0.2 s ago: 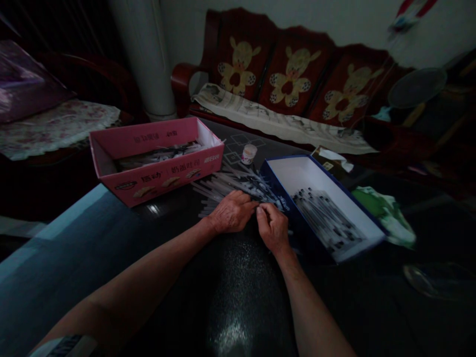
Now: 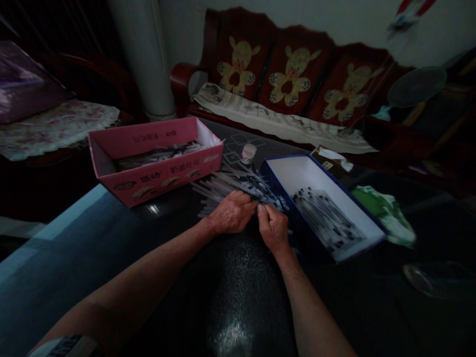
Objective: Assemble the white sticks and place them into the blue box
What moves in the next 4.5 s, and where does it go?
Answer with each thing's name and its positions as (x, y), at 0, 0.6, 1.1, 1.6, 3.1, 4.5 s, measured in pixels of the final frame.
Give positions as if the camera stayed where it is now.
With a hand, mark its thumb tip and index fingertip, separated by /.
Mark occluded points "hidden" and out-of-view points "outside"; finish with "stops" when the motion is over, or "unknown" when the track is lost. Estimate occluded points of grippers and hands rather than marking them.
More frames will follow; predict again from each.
translucent white pen barrel: (255, 203) (239, 200) (235, 187) (237, 187) (253, 201) (254, 205)
left hand: (254, 211)/(256, 209) (247, 194)/(249, 194) (239, 187)/(244, 177) (243, 184)/(248, 182) (254, 206)/(261, 200) (254, 210)/(246, 218)
right hand: (261, 207)/(258, 218) (276, 199)/(265, 208) (281, 200)/(274, 197) (248, 216)/(240, 208) (271, 199)/(273, 196) (260, 205)/(259, 199)

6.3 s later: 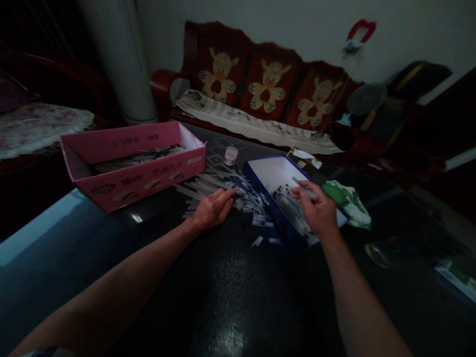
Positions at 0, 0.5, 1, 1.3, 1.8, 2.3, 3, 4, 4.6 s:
translucent white pen barrel: hidden hidden hidden hidden hidden (223, 191) (225, 192) (205, 216) (220, 171)
left hand: (231, 200)/(236, 191) (223, 192)/(229, 184) (199, 174)/(202, 168) (197, 173)/(199, 167) (196, 170)/(198, 163) (221, 184)/(226, 183) (231, 181)/(231, 185) (194, 213)/(199, 211) (220, 177)/(222, 178)
right hand: (302, 191)/(299, 182) (292, 216)/(291, 210) (274, 201)/(274, 203) (217, 218)/(215, 217) (227, 215)/(225, 215) (231, 206)/(229, 205) (225, 205)/(226, 205) (215, 223)/(207, 216) (212, 222)/(207, 215)

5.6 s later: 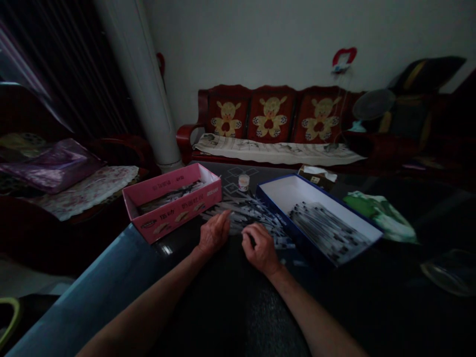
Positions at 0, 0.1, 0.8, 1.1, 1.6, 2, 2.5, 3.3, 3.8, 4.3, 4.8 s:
left hand: (228, 220)/(231, 212) (230, 220)/(233, 211) (231, 223)/(236, 217) (229, 221)/(233, 214) (228, 220)/(232, 214) (229, 221)/(233, 215) (230, 223)/(234, 217) (236, 225)/(240, 217) (238, 227)/(241, 222) (237, 226)/(238, 225) (235, 226)/(241, 218)
right hand: (247, 233)/(243, 234) (259, 223)/(255, 222) (257, 235)/(251, 230) (255, 235)/(250, 229) (249, 236)/(247, 236) (248, 237)/(246, 238) (253, 223)/(248, 220) (256, 214)/(252, 213) (248, 221)/(245, 219) (261, 211)/(262, 211) (251, 229)/(248, 230)

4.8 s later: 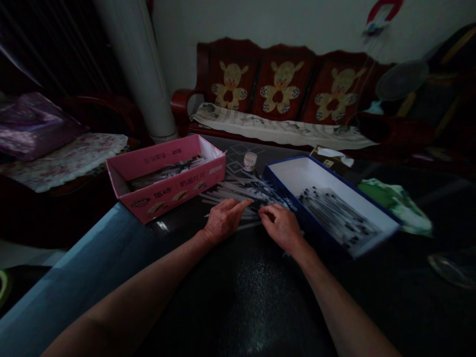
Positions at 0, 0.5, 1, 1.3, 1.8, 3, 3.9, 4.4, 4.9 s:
translucent white pen barrel: (244, 206) (243, 206) (248, 206) (249, 209) (248, 210) (256, 206) stops
left hand: (242, 210)/(250, 201) (242, 211)/(248, 201) (245, 214)/(251, 208) (246, 215)/(251, 210) (247, 214)/(248, 213) (254, 209)/(255, 204) (257, 210)/(257, 207) stops
right hand: (260, 214)/(256, 215) (257, 218)/(255, 221) (259, 204)/(255, 205) (254, 208)/(254, 207) (252, 208)/(252, 207) (261, 209)/(259, 208) (263, 210)/(260, 212) stops

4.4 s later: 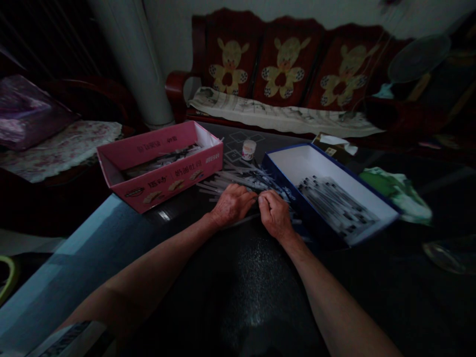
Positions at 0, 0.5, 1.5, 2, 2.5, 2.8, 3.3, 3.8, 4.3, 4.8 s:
translucent white pen barrel: (257, 196) (257, 195) (256, 194) (238, 185) (235, 180) (249, 187) (247, 191) (247, 189) (247, 187) (247, 184)
small translucent pen cap: hidden hidden hidden hidden hidden hidden hidden (286, 239) (285, 240) (255, 185)
left hand: (254, 201)/(256, 197) (254, 201)/(256, 197) (254, 200)/(258, 197) (237, 176)/(240, 176) (238, 180)/(242, 172) (248, 192)/(253, 182) (247, 193)/(252, 184) (234, 180)/(237, 170) (237, 184)/(240, 174) (244, 190)/(248, 180)
right hand: (262, 198)/(258, 203) (261, 198)/(258, 204) (260, 194)/(259, 208) (257, 196)/(252, 206) (256, 220)/(253, 220) (261, 194)/(258, 190) (256, 209)/(251, 208) (275, 194)/(270, 192) (293, 243)/(281, 242) (261, 190)/(254, 187)

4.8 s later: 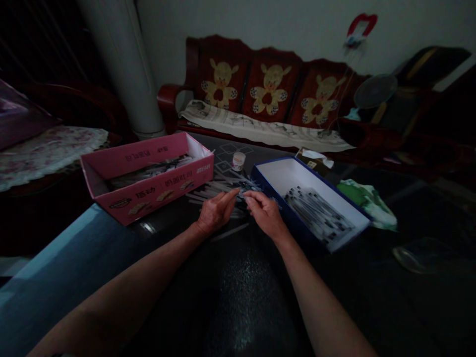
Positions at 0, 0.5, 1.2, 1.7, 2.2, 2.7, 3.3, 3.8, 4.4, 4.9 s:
translucent white pen barrel: (237, 194) (239, 195) (240, 196) (240, 198) (238, 201) (238, 202) (247, 196) (298, 196) hidden hidden
left hand: (234, 200)/(238, 190) (234, 201)/(239, 192) (236, 205)/(241, 195) (236, 204)/(241, 195) (236, 203)/(234, 208) (236, 204)/(235, 209) (230, 196)/(233, 190) (233, 201)/(239, 186) (229, 201)/(240, 189) (230, 201)/(241, 191)
right hand: (250, 200)/(244, 197) (249, 196)/(246, 191) (246, 195)/(246, 191) (242, 197)/(242, 193) (243, 196)/(244, 196) (241, 198)/(243, 199) (249, 197)/(252, 196) (289, 200)/(286, 199) (308, 226)/(307, 228) (303, 198)/(300, 197)

